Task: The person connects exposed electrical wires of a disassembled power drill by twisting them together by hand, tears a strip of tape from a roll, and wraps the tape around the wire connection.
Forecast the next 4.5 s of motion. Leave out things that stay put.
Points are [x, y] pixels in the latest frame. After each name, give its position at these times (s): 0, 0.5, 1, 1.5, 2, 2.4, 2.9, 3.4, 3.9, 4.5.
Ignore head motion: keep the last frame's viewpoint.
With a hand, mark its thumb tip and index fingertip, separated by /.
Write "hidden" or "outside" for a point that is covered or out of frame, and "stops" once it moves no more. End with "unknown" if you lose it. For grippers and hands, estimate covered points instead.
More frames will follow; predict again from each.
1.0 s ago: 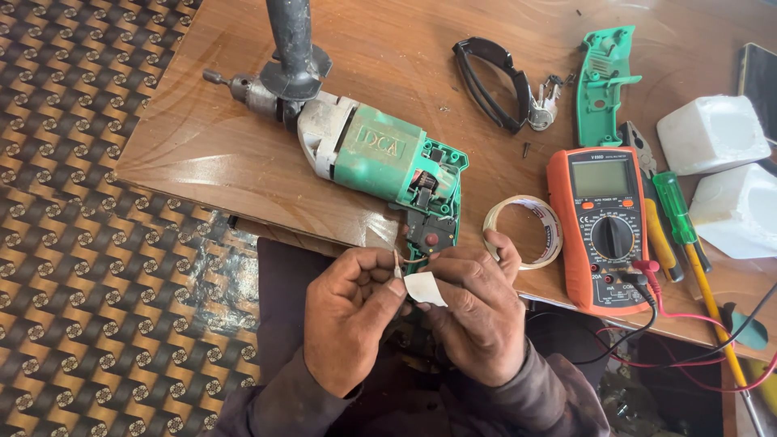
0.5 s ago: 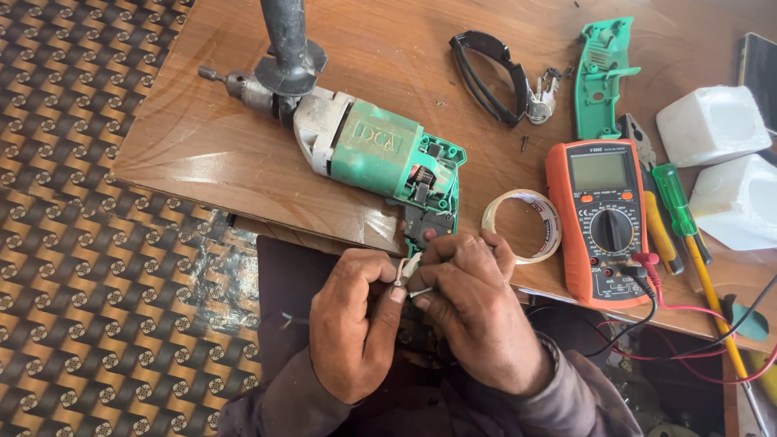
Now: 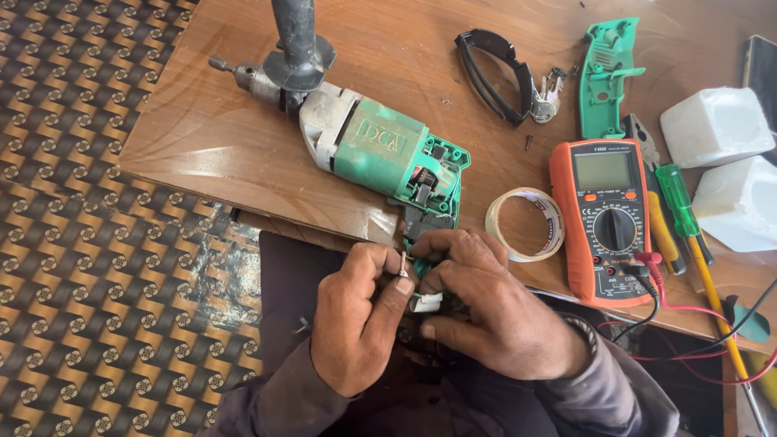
strip of white tape: [426, 302] [419, 311] [434, 281] [420, 263] [413, 275] [414, 271] [417, 303] [414, 302] [426, 282] [402, 282]
right hand: [430, 334]/[424, 294] [437, 302]/[421, 284] [424, 293]/[429, 290] [421, 279]/[435, 291] [417, 289]/[431, 267] [418, 299]/[419, 276] [421, 310]/[423, 294] [417, 312]/[422, 289] [422, 295]/[434, 294] [423, 282]/[449, 230]

